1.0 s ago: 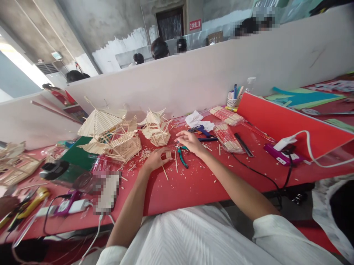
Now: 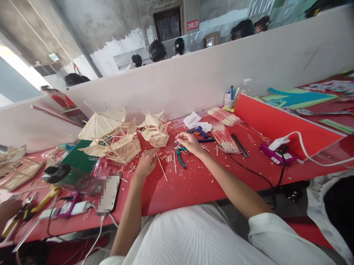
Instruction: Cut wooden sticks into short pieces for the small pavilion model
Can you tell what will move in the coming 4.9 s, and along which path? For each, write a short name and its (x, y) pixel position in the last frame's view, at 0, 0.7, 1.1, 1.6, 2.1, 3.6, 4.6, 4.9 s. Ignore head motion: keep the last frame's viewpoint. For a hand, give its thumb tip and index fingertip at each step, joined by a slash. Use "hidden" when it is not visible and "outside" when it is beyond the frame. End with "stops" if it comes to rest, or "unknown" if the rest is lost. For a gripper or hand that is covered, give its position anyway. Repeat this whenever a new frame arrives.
left hand: (158, 156)/(160, 150) (100, 200)/(102, 193) (100, 201)/(106, 192) (156, 163)/(160, 154) (159, 160)/(170, 156) (168, 161)/(171, 156) stops
right hand: (176, 140)/(177, 139) (175, 143)/(176, 142) (176, 142)/(177, 142) (175, 150)/(173, 149) (172, 161)/(170, 154) stops

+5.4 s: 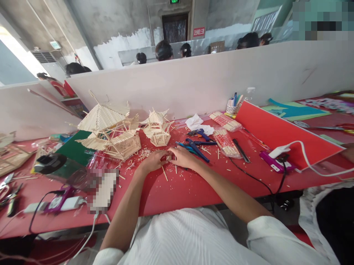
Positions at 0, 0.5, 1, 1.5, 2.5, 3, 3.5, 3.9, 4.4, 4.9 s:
left hand: (166, 161)/(170, 156) (166, 161)/(169, 155) (167, 161)/(170, 156) (165, 161)/(170, 155) (168, 162)/(173, 155) (167, 161)/(172, 155) (166, 161)/(171, 155) (166, 161)/(171, 155) (164, 160)/(169, 155) (154, 154)/(159, 151)
right hand: (170, 160)/(168, 154) (173, 158)/(169, 151) (173, 159)/(169, 153) (172, 160)/(169, 153) (172, 161)/(169, 153) (173, 160)/(168, 153) (173, 159)/(168, 152) (173, 159)/(168, 152) (172, 159)/(168, 152) (175, 155)/(173, 154)

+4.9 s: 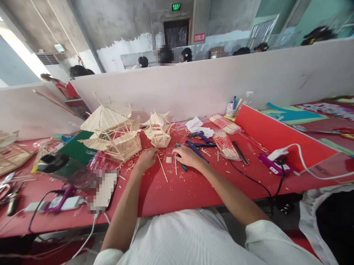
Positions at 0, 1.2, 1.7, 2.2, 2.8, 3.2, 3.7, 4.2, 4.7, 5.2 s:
long wooden stick: (176, 165) hidden (177, 154) (174, 149) (173, 149) (173, 148) (176, 145) (178, 143) (179, 142) (177, 144)
left hand: (155, 155)/(159, 152) (165, 163)/(170, 154) (165, 159)/(169, 153) (167, 154)/(170, 147) (169, 154)/(171, 154) (162, 152)/(164, 151) (168, 159)/(171, 149) (167, 154)/(170, 150) (167, 152)/(171, 150) (169, 152)/(169, 153)
right hand: (176, 156)/(173, 156) (177, 162)/(173, 156) (177, 153)/(176, 155) (172, 150)/(175, 144) (171, 151)/(172, 146) (172, 150)/(173, 147) (174, 145)/(176, 144) (170, 151)/(171, 149) stops

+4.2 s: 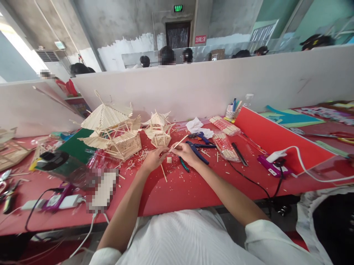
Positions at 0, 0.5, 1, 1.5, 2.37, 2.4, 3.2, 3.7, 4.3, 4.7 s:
blue-handled cutters: (198, 153) (198, 153) (198, 153) (198, 153) (198, 153) (198, 153) (198, 153) (193, 150) (192, 147) (190, 141)
long wooden stick: (179, 143) (180, 142) (178, 144) (175, 147) (175, 148) (176, 148) (176, 147) (171, 145) (169, 143) (167, 142)
right hand: (170, 151)/(172, 149) (172, 148)/(173, 147) (171, 150)/(172, 149) (170, 151)/(170, 152) (170, 153)/(169, 153) (170, 153)/(170, 153) (170, 153)/(169, 150) (190, 152)/(193, 144) (193, 155)/(196, 146) (190, 147)/(189, 140)

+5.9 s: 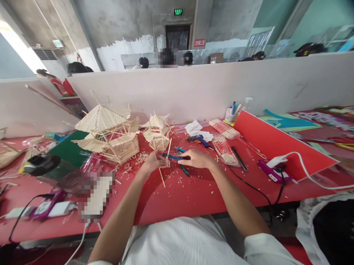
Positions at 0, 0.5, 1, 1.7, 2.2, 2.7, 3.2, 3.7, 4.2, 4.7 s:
blue-handled cutters: (175, 158) (174, 158) (173, 158) (171, 157) (174, 148) (173, 150) (173, 153) (173, 156) (171, 157) (169, 158)
left hand: (169, 162)/(164, 154) (169, 162)/(164, 155) (169, 162)/(163, 155) (168, 161)/(163, 153) (162, 161)/(163, 161) (161, 159)/(170, 148) (166, 161)/(172, 155) (169, 162)/(176, 157) stops
right hand: (179, 162)/(176, 160) (178, 163)/(175, 161) (177, 163)/(175, 163) (174, 161)/(176, 162) (177, 155)/(176, 150) (176, 158)/(174, 155) (174, 160)/(178, 158) (176, 163)/(180, 162) stops

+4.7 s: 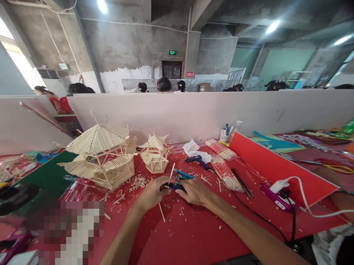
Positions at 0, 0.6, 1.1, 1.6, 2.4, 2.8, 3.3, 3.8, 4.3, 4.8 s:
blue-handled cutters: (175, 187) (194, 170) (195, 172) (213, 183) stops
long wooden stick: (172, 172) hidden hidden hidden hidden hidden (178, 191) (174, 184) (170, 178) (170, 177)
left hand: (170, 190)/(177, 183) (161, 183)/(167, 179) unknown
right hand: (178, 191)/(182, 188) (193, 172)/(199, 169) (191, 173)/(198, 169) (180, 175)/(178, 170) (174, 186)/(172, 187) (174, 190)/(174, 191) (174, 183)/(173, 183) (175, 190)/(170, 182) (174, 183)/(171, 178) (173, 177)/(172, 175)

